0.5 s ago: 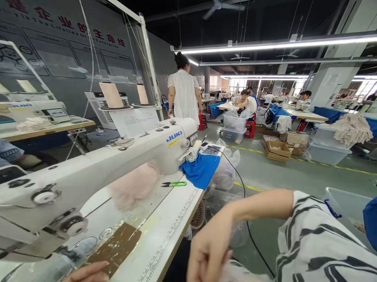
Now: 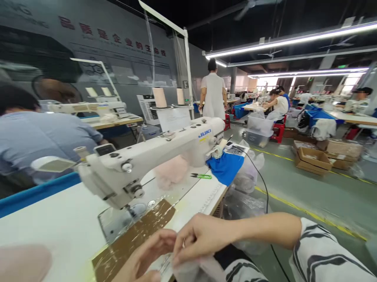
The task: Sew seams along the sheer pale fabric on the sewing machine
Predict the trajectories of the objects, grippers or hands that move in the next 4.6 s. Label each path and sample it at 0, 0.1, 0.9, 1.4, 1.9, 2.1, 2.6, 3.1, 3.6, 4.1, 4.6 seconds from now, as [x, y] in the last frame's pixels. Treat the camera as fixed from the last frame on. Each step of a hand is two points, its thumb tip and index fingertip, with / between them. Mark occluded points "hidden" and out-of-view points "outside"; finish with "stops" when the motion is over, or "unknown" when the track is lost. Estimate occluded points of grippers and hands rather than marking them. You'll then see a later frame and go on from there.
sheer pale pink fabric piece: [194, 270] [187, 271] outside outside outside [152, 267] [140, 261] [137, 264] [138, 265] [136, 266] [134, 263]
left hand: [165, 265]/[176, 242] [170, 256]/[174, 241] [144, 241]/[146, 255] [160, 238]/[154, 247] [141, 236]/[150, 229] [133, 235]/[141, 228] [127, 234]/[133, 231] [126, 233]/[132, 231] [126, 234]/[131, 231] [127, 231]/[130, 232] [130, 232]/[129, 233]
right hand: [174, 273]/[176, 267] [164, 263]/[170, 255] [147, 244]/[158, 245] [153, 238]/[162, 237] [145, 235]/[152, 234] [137, 233]/[144, 230] [136, 226]/[134, 226] [138, 227]/[133, 228] [137, 227]/[134, 228] [139, 228]/[132, 231] [142, 223]/[126, 232]

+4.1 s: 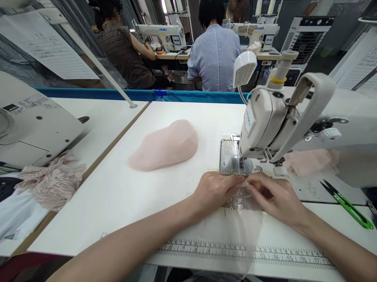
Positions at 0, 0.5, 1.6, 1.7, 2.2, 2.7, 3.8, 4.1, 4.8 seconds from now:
sheer pale pink fabric piece: [239, 226] [240, 224] [249, 219] [250, 219] [249, 209] [247, 205] [251, 195] [248, 196] [252, 179]
left hand: [244, 183]/[243, 181] [245, 186]/[242, 183] [241, 189]/[245, 178] [240, 189]/[246, 185] [242, 187]/[248, 181] [244, 186]/[247, 176] [244, 183]/[246, 172] [243, 222]/[243, 201] [245, 185]/[246, 182]
right hand: [251, 188]/[245, 184] [258, 189]/[246, 187] [249, 179]/[247, 182] [248, 177]/[247, 181] [259, 179]/[249, 171] [258, 178]/[249, 168] [259, 175]/[251, 164] [264, 201]/[257, 198] [266, 182]/[255, 181]

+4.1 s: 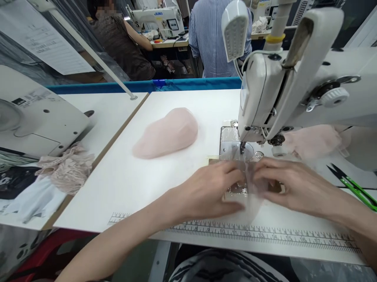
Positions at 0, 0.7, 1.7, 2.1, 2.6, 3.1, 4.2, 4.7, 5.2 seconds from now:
sheer pale pink fabric piece: [246, 180] [251, 164] [244, 171] [245, 169] [245, 161] [244, 168] [244, 159] stops
left hand: [240, 203]/[241, 185] [243, 169]/[245, 167] [240, 184]/[248, 175] [237, 181]/[247, 171] [235, 167]/[246, 157] [239, 175]/[246, 170] [236, 166]/[246, 157] [238, 171]/[245, 165] [237, 169]/[243, 163]
right hand: [263, 185]/[256, 182] [265, 166]/[255, 165] [259, 177]/[248, 179] [259, 174]/[247, 174] [259, 162]/[248, 161] [255, 171]/[250, 173] [255, 160]/[250, 159] [254, 166]/[246, 165] [254, 165]/[246, 164]

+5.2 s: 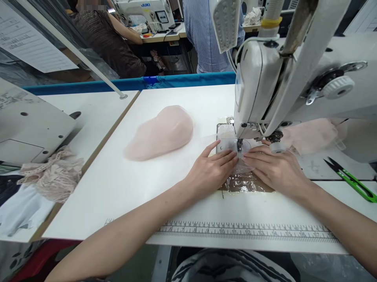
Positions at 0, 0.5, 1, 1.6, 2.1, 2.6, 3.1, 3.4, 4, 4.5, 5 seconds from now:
sheer pale pink fabric piece: [240, 157] [239, 152] [238, 150] [239, 156] [235, 165] [239, 167] [240, 167] [241, 166] stops
left hand: [235, 167]/[241, 161] [235, 164]/[240, 157] [234, 162]/[240, 154] [238, 170]/[232, 162] [232, 162]/[237, 156] [233, 165]/[241, 158] [238, 170]/[242, 156] [240, 171]/[242, 156] [239, 169]/[241, 154] [235, 171]/[239, 169] [227, 164]/[240, 154]
right hand: [252, 162]/[244, 161] [252, 158]/[243, 156] [253, 155]/[244, 154] [261, 160]/[245, 161] [250, 174]/[238, 170] [248, 165]/[245, 159] [248, 162]/[243, 151] [248, 162]/[244, 151] [248, 161]/[244, 151] [246, 196]/[243, 168] [255, 170]/[246, 168]

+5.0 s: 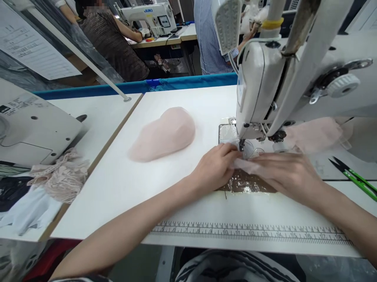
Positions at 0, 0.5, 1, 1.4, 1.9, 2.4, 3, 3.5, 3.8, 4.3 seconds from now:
sheer pale pink fabric piece: [244, 163] [252, 148] [247, 171] [244, 163] [243, 163] [244, 161] [242, 157] [241, 156] [240, 148] [240, 154]
left hand: [229, 163]/[242, 153] [241, 151]/[237, 154] [239, 165]/[243, 161] [236, 171]/[245, 162] [236, 170]/[245, 161] [238, 170]/[245, 162] [236, 169]/[243, 161] [236, 168]/[243, 161] [234, 159]/[242, 151] [239, 176]/[243, 165]
right hand: [258, 169]/[249, 167] [257, 148]/[258, 154] unknown

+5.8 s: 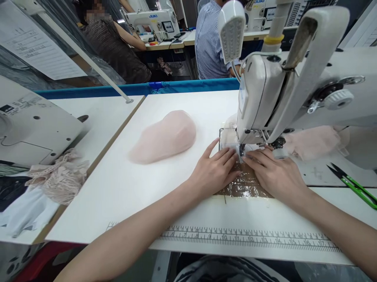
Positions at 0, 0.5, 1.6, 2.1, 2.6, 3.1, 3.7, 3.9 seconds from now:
sheer pale pink fabric piece: [238, 144] [238, 145] [237, 181] [235, 185] [241, 191] [239, 195] [244, 196] [244, 196]
left hand: [241, 171]/[239, 155] [239, 164]/[237, 148] [224, 156]/[222, 161] [240, 183]/[240, 172] [239, 177]/[234, 179] [245, 179]/[243, 176] [240, 174]/[247, 175] [240, 174]/[245, 175]
right hand: [258, 164]/[245, 158] [262, 162]/[250, 156] [250, 178]/[250, 179] [245, 181]/[241, 186] [253, 182]/[247, 165] [246, 177]/[246, 173] [252, 178]/[247, 179] [252, 178]/[247, 176]

